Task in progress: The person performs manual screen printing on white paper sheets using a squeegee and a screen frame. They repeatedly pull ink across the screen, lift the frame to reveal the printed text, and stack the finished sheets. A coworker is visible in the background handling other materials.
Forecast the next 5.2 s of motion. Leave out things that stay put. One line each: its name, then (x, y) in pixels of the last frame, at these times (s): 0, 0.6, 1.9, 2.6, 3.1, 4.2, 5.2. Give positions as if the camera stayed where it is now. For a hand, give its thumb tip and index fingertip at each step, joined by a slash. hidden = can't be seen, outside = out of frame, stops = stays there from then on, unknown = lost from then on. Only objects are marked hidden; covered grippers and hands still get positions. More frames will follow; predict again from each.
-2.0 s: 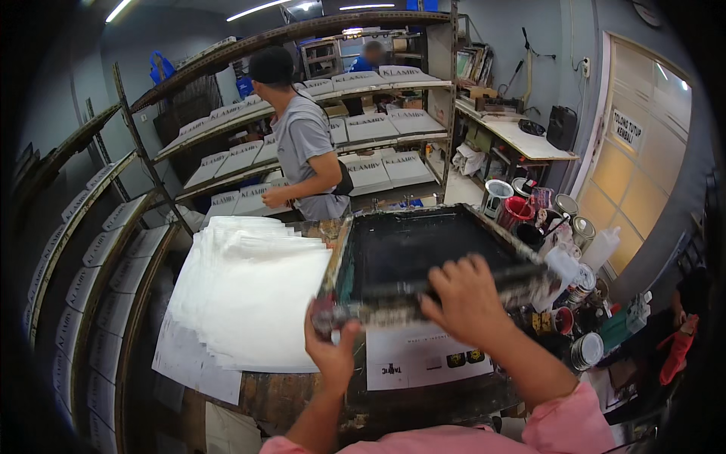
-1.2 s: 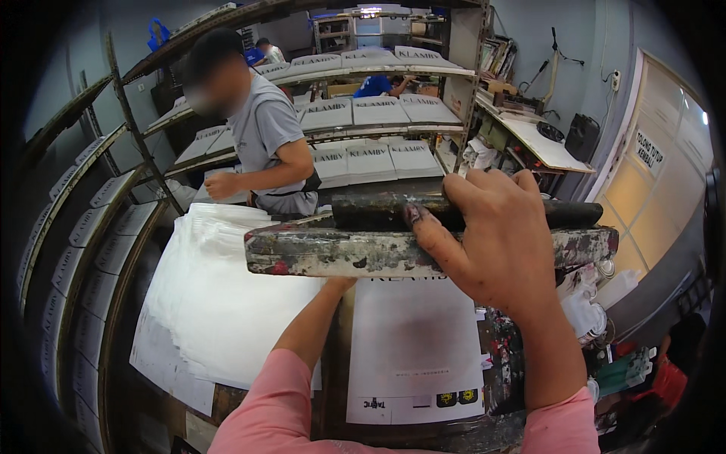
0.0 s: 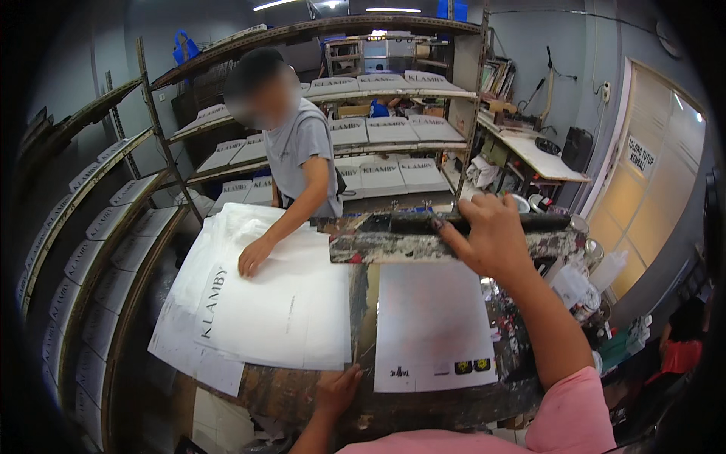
ink-stained wooden screen printing frame: (437, 238) (451, 220) hidden (441, 291) (432, 303) (438, 287) (447, 194)
long black squeegee: (479, 224) (479, 198) hidden (464, 332) (445, 327) (460, 335) (465, 168)
white paper sheet: hidden (288, 302) (436, 312) hidden hidden hidden (427, 312)
left hand: (358, 375)/(356, 369) (344, 351)/(334, 331) (466, 394)/(461, 350) (376, 366)/(351, 332) (375, 403)/(349, 369) (380, 364)/(341, 335) (377, 247)/(377, 241)
right hand: (443, 228)/(467, 220) (438, 201)/(463, 196) unknown

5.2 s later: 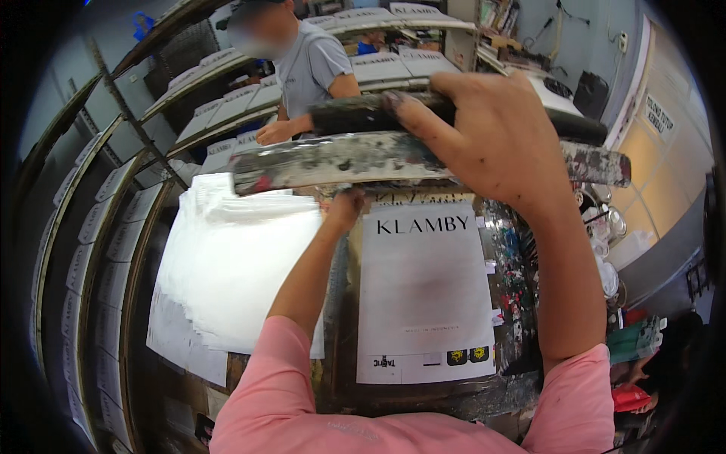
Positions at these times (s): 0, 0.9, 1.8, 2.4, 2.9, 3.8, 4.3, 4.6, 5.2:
ink-stained wooden screen printing frame: (425, 159) (428, 184) (419, 164) (424, 148) (363, 177) (424, 162) (429, 278) stops
long black squeegee: (454, 116) (461, 147) (458, 141) (463, 137) hidden hidden (442, 351) (437, 325) (425, 200)
white paper sheet: (422, 278) (425, 276) (291, 283) (153, 262) stops
white paper sheet: (250, 278) (250, 278) (296, 288) (329, 293) (420, 274) (425, 279) stops
left hand: (362, 204)/(362, 197) (373, 213)/(369, 201) (204, 290)/(208, 294) (355, 326)/(350, 297) (474, 331)/(476, 293) (400, 313)/(372, 276) (365, 376)/(333, 338) (363, 384)/(326, 344) (367, 389)/(319, 347)
right hand: (402, 110)/(451, 111) (411, 144)/(455, 139) (416, 135)/(459, 127) (416, 132)/(463, 147) (422, 165)/(463, 189) (403, 129)/(452, 125) (424, 364)/(429, 345) (418, 341)/(418, 315) (402, 206)/(411, 195)

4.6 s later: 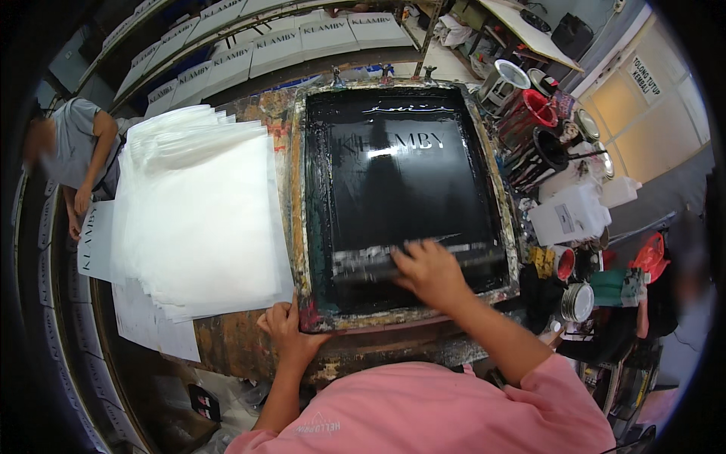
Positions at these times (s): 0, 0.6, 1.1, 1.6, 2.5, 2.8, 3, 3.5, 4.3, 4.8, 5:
ink-stained wooden screen printing frame: (403, 202) (403, 202) (405, 195) (402, 105) (415, 106) (409, 103) (413, 111) (405, 111) (345, 69) (343, 74) (361, 79)
long black squeegee: (417, 260) (393, 115) (438, 282) (480, 53) (500, 62) (502, 82) (505, 95) (503, 81) (440, 11) (451, 196) (448, 232)
white paper sheet: (398, 205) (398, 205) (398, 205) (398, 205) (318, 220) (184, 243) (138, 306) stops
white paper sheet: (210, 225) (210, 225) (210, 225) (210, 225) hidden hidden hidden (268, 287) (396, 194) (396, 209) (403, 207)
left hand: (342, 332)/(294, 292) (347, 340)/(287, 298) (347, 325)/(286, 285) (296, 143)/(277, 128) (190, 212)/(194, 217) (136, 263)/(123, 271) (247, 272)/(226, 250) (279, 273)/(270, 251) (454, 292)/(448, 232) (459, 326)/(451, 272) (458, 319)/(452, 271)
right hand: (397, 279)/(395, 250) (366, 122)/(376, 110) (408, 302)/(428, 274) (434, 45)/(465, 34) (425, 49)/(483, 58) (428, 73)/(481, 73) (428, 86)/(476, 82) (429, 77)/(482, 75) outside/(500, 57) outside/(474, 5) outside/(455, 17)

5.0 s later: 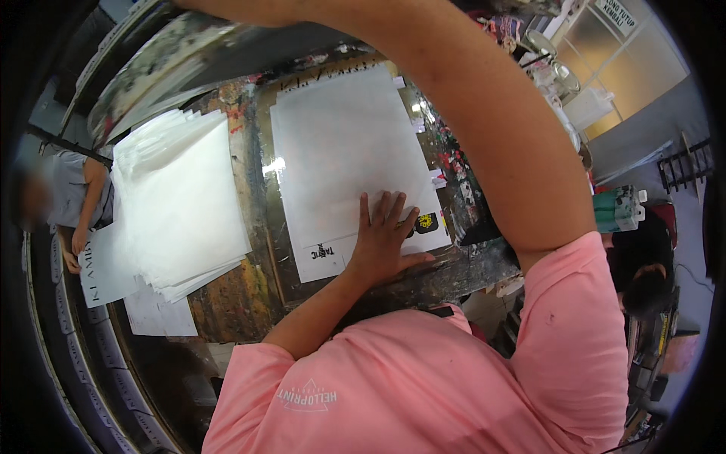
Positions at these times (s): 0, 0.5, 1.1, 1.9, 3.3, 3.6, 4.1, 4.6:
ink-stained wooden screen printing frame: (255, 48) (332, 134) (352, 147) (352, 147) (282, 34) (282, 58) (295, 43) (265, 48)
long black squeegee: (319, 135) (370, 197) (357, 145) (365, 162) outside outside outside (311, 8)
white paper sheet: (352, 153) hidden hidden hidden (322, 150) (222, 212) (125, 317) (125, 317)
white paper sheet: (184, 210) (184, 210) (184, 210) (184, 210) (184, 210) (198, 226) (230, 259) (345, 157)
left hand: (427, 257)/(411, 207) (277, 256)/(243, 219) (318, 290)/(269, 252) (306, 277)/(265, 251) (239, 127)/(238, 126) (165, 244)/(172, 250) (256, 255)/(230, 219) (424, 238)/(408, 172)
right hand: outside (340, 213)/(341, 169) (345, 166)/(337, 141) (337, 175)/(342, 154) outside (247, 5)/outside (266, 8)/outside outside

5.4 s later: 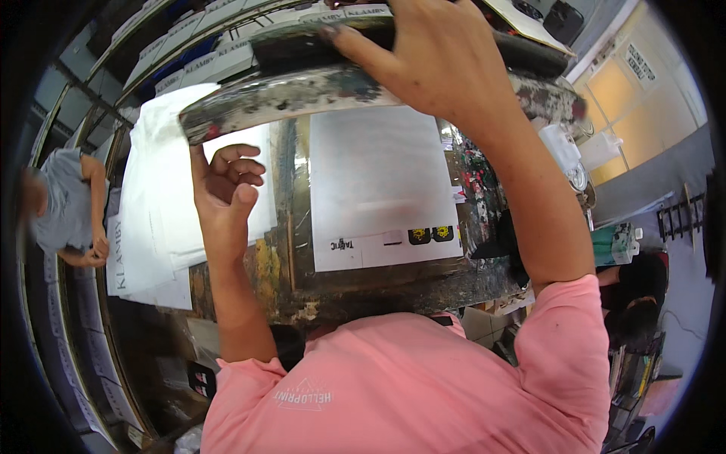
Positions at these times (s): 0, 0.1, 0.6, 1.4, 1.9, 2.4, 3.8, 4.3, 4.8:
ink-stained wooden screen printing frame: (380, 89) (377, 97) (385, 68) (383, 153) (383, 153) (383, 153) (347, 65) (356, 31) (323, 38)
long black squeegee: (408, 43) (406, 54) (410, 34) (396, 215) (374, 71) (402, 202) (384, 12) outside hidden
white paper sheet: (380, 170) (380, 170) (375, 167) hidden hidden hidden (293, 191) (204, 184) (204, 184)
white paper sheet: (187, 199) (187, 199) (187, 199) (187, 199) (187, 199) (187, 199) hidden (268, 188) (383, 160)
left hand: (253, 174)/(213, 130) (241, 179)/(215, 146) (372, 226)/(354, 192) (326, 279)/(286, 246) (326, 288)/(273, 250) (324, 265)/(275, 232) (183, 224)/(187, 226) (302, 251)/(288, 193) (443, 265)/(443, 199)
right hand: (347, 21)/(401, 2) (349, 40)/(400, 10) (350, 21)/(403, 3) (380, 230)/(374, 201) (348, 82)/(359, 76) (375, 216)/(386, 194) (354, 8)/outside outside (360, 2)/(423, 35)

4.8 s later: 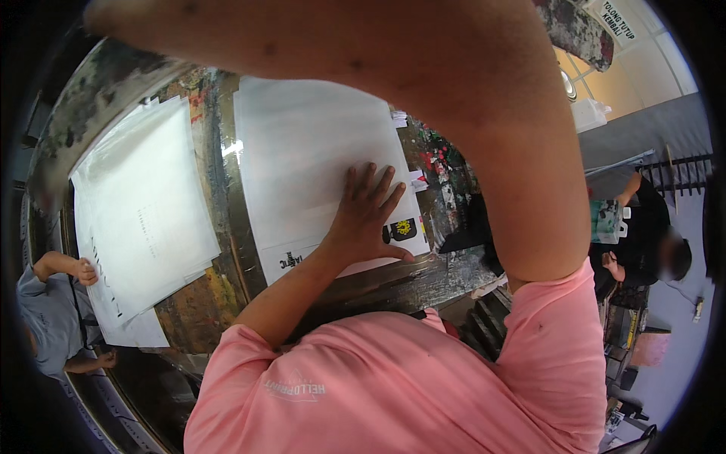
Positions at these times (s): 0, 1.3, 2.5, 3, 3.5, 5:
ink-stained wooden screen printing frame: (147, 68) (317, 141) (277, 119) outside outside (148, 44)
long black squeegee: hidden (323, 122) (311, 82) hidden outside hidden
white paper sheet: (320, 159) hidden (280, 243) (321, 145) (315, 145) (163, 195)
white paper sheet: hidden (143, 211) (143, 211) (143, 211) (143, 211) (320, 150)
left hand: (408, 263)/(401, 186) (284, 299)/(235, 268) (144, 249)/(111, 215) (248, 89)/(245, 82) (236, 78)/(238, 78) (413, 248)/(401, 172)
right hand: outside (301, 145)/(302, 120) (251, 124)/(308, 69) unknown

